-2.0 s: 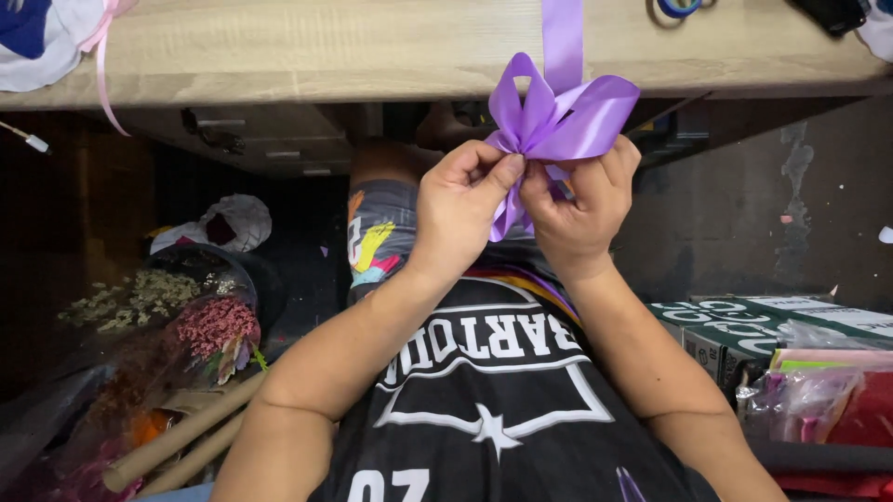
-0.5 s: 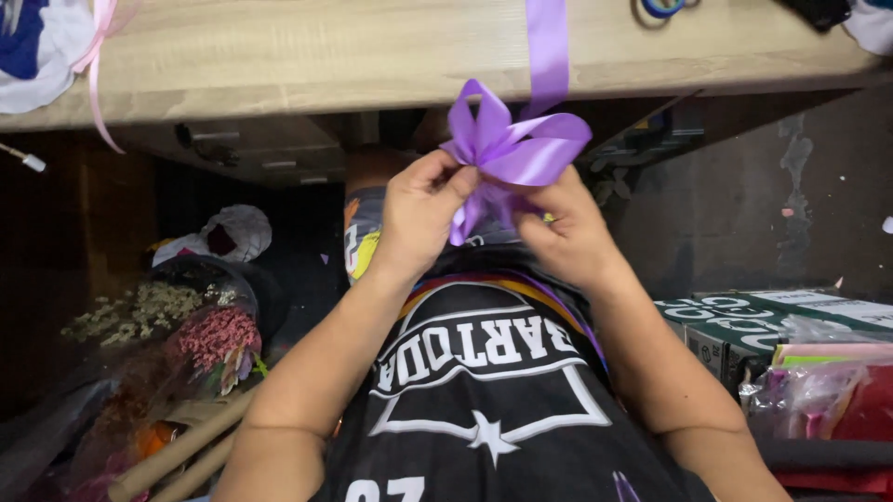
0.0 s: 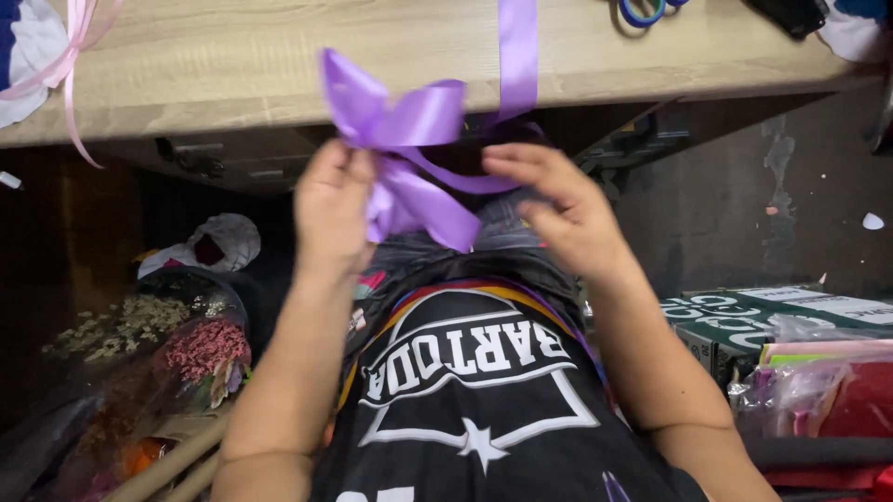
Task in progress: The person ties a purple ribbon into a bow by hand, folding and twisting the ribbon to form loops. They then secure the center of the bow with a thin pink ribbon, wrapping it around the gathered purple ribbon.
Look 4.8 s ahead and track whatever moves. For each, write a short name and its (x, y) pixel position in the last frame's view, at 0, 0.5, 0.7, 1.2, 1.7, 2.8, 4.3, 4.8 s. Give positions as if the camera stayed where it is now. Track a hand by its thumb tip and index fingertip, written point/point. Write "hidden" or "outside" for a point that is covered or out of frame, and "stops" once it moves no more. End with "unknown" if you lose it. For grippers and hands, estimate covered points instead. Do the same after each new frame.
purple satin ribbon bow: (384, 148) (170, 159) (112, 225) (106, 263) (86, 219) (140, 195) (154, 181) (173, 208)
yellow ribbon spool: hidden hidden hidden outside outside (544, 9) outside outside
thin pink ribbon: hidden hidden hidden hidden hidden hidden (698, 92) (744, 44)
blue-handled scissors: (647, 8) (647, 8) (647, 8) outside (507, 17) stops
left hand: (367, 153)/(375, 142) (171, 168)/(155, 153) (79, 249)/(93, 248) (32, 265)/(62, 231) (33, 223)/(7, 186) (105, 204)/(101, 180) (122, 190)/(124, 163) (148, 219)/(142, 190)
right hand: (516, 206)/(490, 164) (611, 144)/(598, 128) (607, 138)/(594, 122) (618, 4)/outside outside (596, 68)/outside (705, 110)/(718, 73) unknown

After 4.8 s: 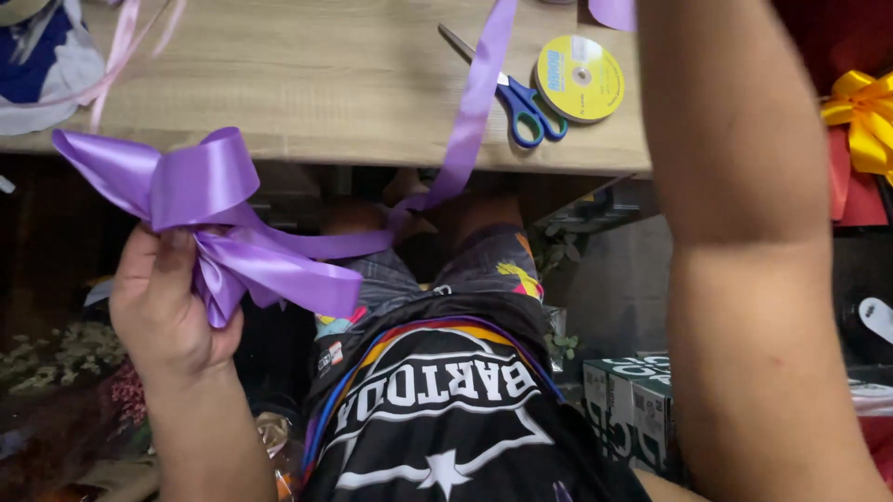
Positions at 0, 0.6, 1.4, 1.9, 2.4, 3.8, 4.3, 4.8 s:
purple satin ribbon bow: (202, 223) (224, 202) (208, 220) (234, 211) (285, 203) (366, 211) (366, 209) (398, 215)
thin pink ribbon: (691, 140) (739, 95) hidden hidden (507, 195) (506, 185) (497, 192) (390, 262)
left hand: (180, 231)/(174, 204) (202, 208)/(201, 179) (185, 221)/(177, 190) (213, 220)/(207, 194) (258, 216)/(252, 203) (352, 220)/(357, 228) (350, 218)/(349, 220) (381, 238)/(380, 229)

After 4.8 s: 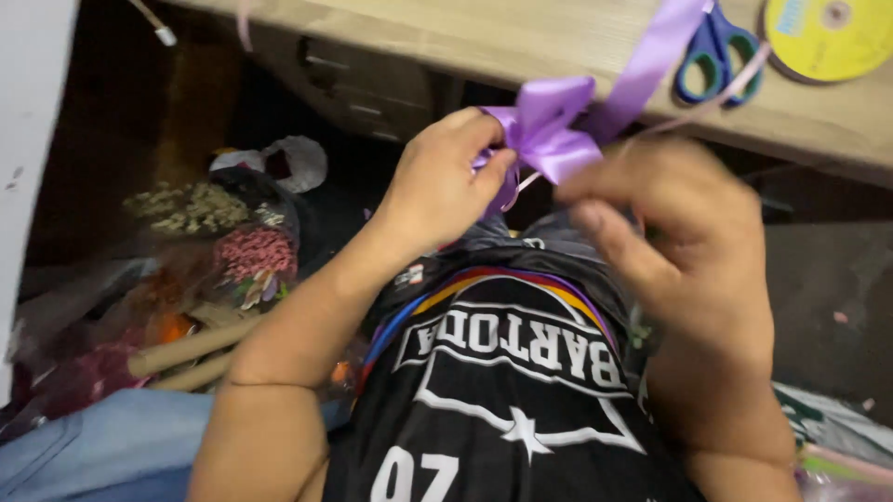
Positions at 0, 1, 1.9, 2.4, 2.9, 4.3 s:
purple satin ribbon bow: (533, 137) (591, 194) (592, 168) (496, 65) (479, 40) (517, 157)
thin pink ribbon: (530, 181) (713, 104) (563, 179) (516, 167) (565, 98) (711, 230)
left hand: (507, 158)/(508, 148) (580, 193)/(578, 189) (570, 174)/(556, 157) (470, 68)/(467, 68) (458, 38)/(460, 46) (507, 105)/(496, 88)
right hand: (579, 210)/(562, 194) (598, 175)/(579, 171) (582, 149)/(587, 140) (623, 298)/(619, 299) (748, 108)/(749, 126) (775, 261)/(780, 234)

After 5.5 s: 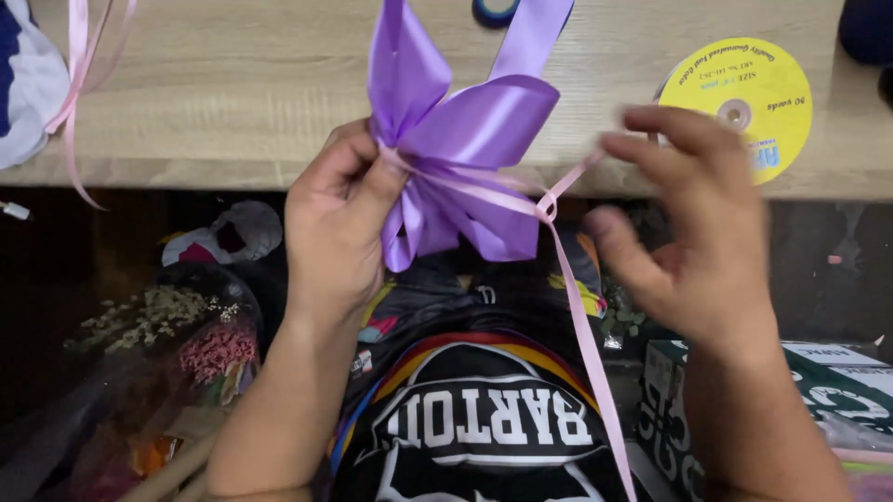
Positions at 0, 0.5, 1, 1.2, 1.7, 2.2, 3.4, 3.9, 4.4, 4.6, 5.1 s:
purple satin ribbon bow: (440, 153) (532, 169) (524, 221) (528, 214) (525, 213) (533, 205) (532, 176) (596, 235) (616, 223) (610, 227) (602, 223)
thin pink ribbon: (547, 206) (558, 211) (556, 288) (543, 284) (542, 283) (570, 269) (525, 182) (541, 292) (561, 228) (582, 243) (625, 275)
left hand: (399, 153)/(404, 150) (486, 165)/(478, 190) (493, 166)/(506, 176) (495, 163)/(502, 175) (486, 176)/(496, 179) (511, 174)/(509, 192) (502, 184)/(494, 192) (512, 287)/(518, 256) (570, 276)/(551, 259) (565, 278)/(547, 252) (565, 266)/(555, 264)
right hand: (597, 212)/(613, 141) (565, 115)/(614, 108) (619, 178)/(596, 169) (565, 170)/(542, 160) (537, 157)/(541, 138) (554, 116)/(597, 142) (532, 185)/(538, 178) (634, 214)/(597, 175) (654, 211)/(623, 156) (641, 234)/(618, 172) (633, 230)/(624, 196)

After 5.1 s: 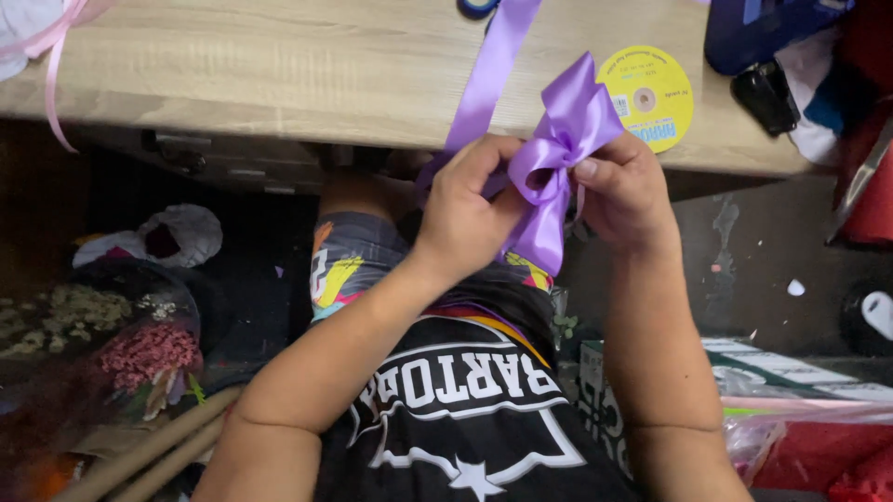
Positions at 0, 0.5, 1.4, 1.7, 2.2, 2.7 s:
purple satin ribbon bow: (561, 156) (561, 146) (525, 139) (521, 149) (513, 150) (514, 172)
thin pink ribbon: (579, 198) (602, 206) (550, 152) (531, 151) (526, 154) (533, 172)
left hand: (540, 173)/(534, 167) (551, 162)/(541, 153) (520, 147)/(519, 131) (516, 156)/(507, 146) (502, 152)/(503, 147) (517, 169)/(515, 159)
right hand: (580, 177)/(572, 151) (566, 153)/(558, 145) (567, 166)/(563, 163) (548, 145)/(536, 144) (544, 160)/(534, 159) (544, 154)/(543, 157)

